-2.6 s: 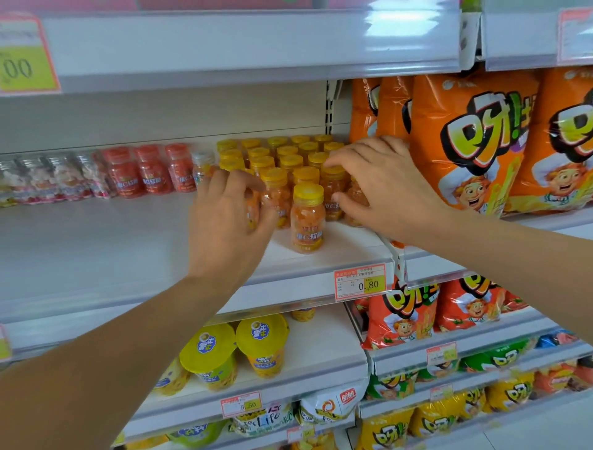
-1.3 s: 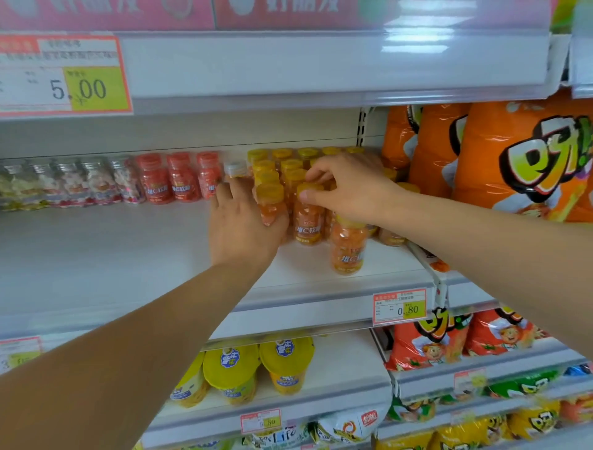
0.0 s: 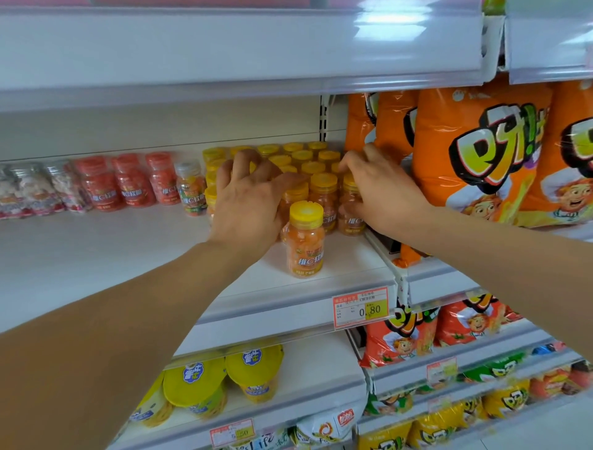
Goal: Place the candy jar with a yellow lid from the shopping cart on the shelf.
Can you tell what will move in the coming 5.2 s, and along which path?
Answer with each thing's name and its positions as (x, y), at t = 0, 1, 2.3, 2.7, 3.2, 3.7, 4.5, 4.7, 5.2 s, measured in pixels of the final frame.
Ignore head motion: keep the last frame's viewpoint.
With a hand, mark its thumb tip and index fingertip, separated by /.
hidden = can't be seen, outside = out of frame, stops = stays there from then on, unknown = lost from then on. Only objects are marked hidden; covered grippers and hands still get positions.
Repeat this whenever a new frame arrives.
yellow-lid orange candy jar: (305, 239) (245, 234) hidden hidden hidden hidden hidden hidden hidden
left hand: (281, 199)/(294, 179) (207, 232)/(208, 203) outside outside outside outside outside outside outside
right hand: (342, 205)/(342, 166) (230, 234)/(231, 194) outside outside outside outside outside outside outside

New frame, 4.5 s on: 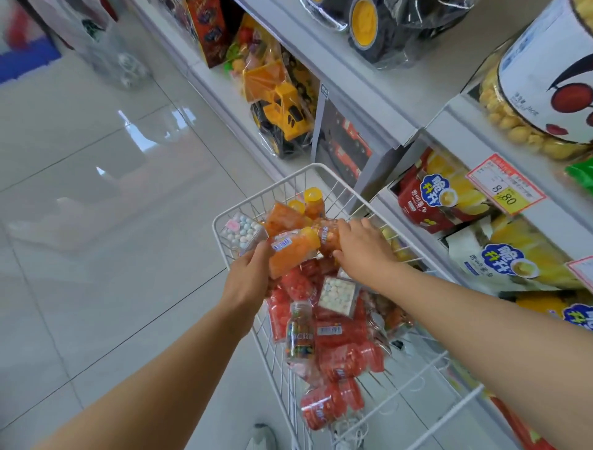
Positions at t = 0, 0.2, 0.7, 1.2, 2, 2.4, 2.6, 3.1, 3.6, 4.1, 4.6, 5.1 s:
yellow-lid orange candy jar: (293, 251) (290, 247) (287, 238) (392, 284) hidden hidden hidden hidden hidden hidden hidden hidden
yellow-lid orange candy jar: (326, 237) (329, 236) (332, 233) (446, 288) hidden hidden hidden hidden hidden hidden hidden hidden
left hand: (270, 241)/(285, 258) (264, 245)/(283, 260) (290, 253)/(291, 258) (412, 348)/(380, 277) unknown
right hand: (334, 244)/(339, 218) (343, 248)/(341, 220) (332, 228)/(341, 204) (487, 260)/(486, 242) unknown

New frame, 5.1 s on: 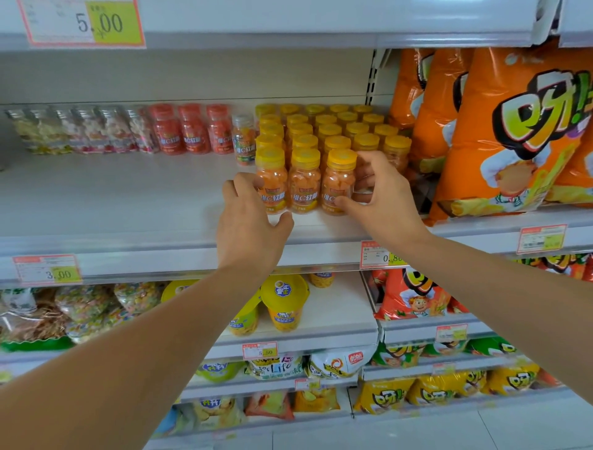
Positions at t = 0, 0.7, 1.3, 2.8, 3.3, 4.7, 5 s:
yellow-lid orange candy jar: (271, 179) (249, 173) stops
yellow-lid orange candy jar: (339, 181) (350, 172) stops
white-lid clear candy jar: outside outside outside outside outside (186, 180) (176, 176)
left hand: (289, 208)/(261, 182) (117, 314)/(119, 296) outside outside outside (89, 208)/(106, 211) (185, 202)/(182, 186)
right hand: (332, 196)/(348, 158) (157, 321)/(146, 312) outside outside outside (173, 158)/(182, 146) (184, 166)/(190, 139)

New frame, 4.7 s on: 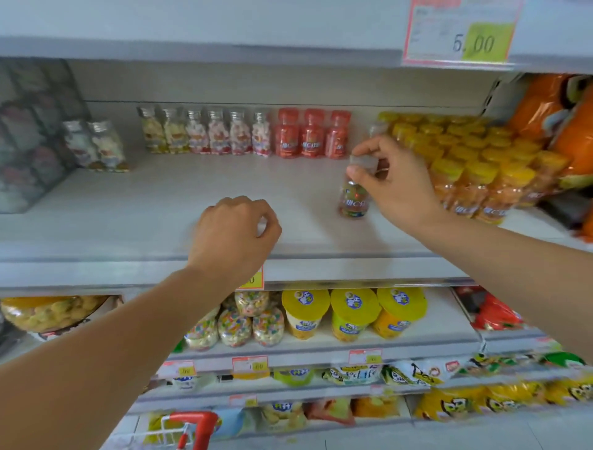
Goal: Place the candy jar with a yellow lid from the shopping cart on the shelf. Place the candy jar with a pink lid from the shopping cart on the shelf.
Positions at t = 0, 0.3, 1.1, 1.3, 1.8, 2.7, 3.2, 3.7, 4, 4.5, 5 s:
white-lid clear candy jar: (356, 188) (360, 185) (382, 164) (386, 160) (385, 155) stops
left hand: (274, 213)/(276, 216) (354, 210)/(335, 193) (388, 182)/(365, 175) (391, 179)/(373, 178) (385, 174)/(365, 175) (328, 174)/(327, 175) outside outside outside outside outside
right hand: (348, 166)/(354, 154) (369, 175)/(374, 148) (410, 178)/(414, 132) (411, 178)/(415, 133) (420, 189)/(422, 135) (369, 195)/(361, 173) outside/(40, 449) outside outside outside outside

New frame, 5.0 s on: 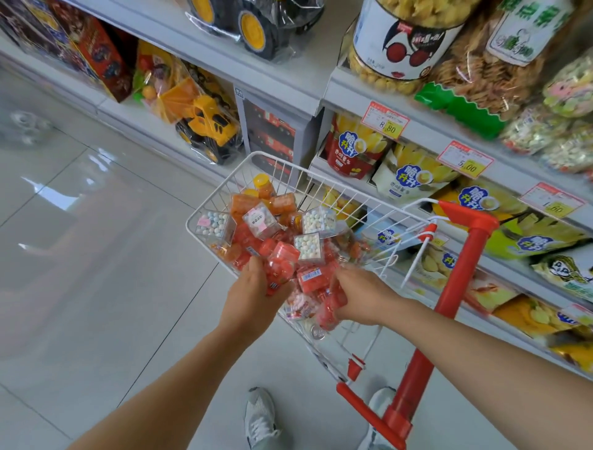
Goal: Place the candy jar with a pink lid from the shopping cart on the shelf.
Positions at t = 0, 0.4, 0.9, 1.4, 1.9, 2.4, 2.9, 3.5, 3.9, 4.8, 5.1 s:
pink-lid candy jar: (281, 264) (404, 146) hidden outside outside outside outside outside stops
pink-lid candy jar: (331, 306) (507, 157) hidden outside outside outside outside outside stops
left hand: (292, 277)/(271, 272) (432, 167)/(408, 156) unknown
right hand: (333, 309)/(337, 292) (519, 152)/(524, 112) unknown

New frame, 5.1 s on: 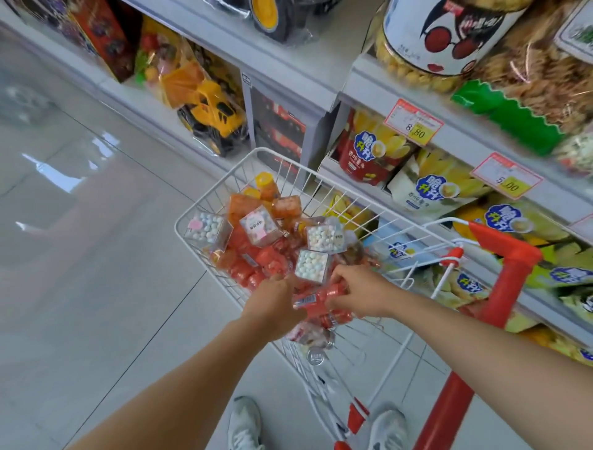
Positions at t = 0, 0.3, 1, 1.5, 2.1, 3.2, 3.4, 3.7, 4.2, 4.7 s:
pink-lid candy jar: (316, 300) (289, 263) (203, 249) (285, 155) hidden hidden hidden hidden hidden hidden
pink-lid candy jar: (273, 262) (270, 260) (264, 257) (385, 144) hidden hidden hidden hidden hidden hidden
left hand: (306, 305)/(301, 282) (292, 275)/(276, 264) (215, 251)/(191, 257) (319, 172)/(286, 163) unknown
right hand: (323, 304)/(329, 289) (300, 243)/(303, 241) (252, 266)/(271, 248) (380, 107)/(374, 129) unknown

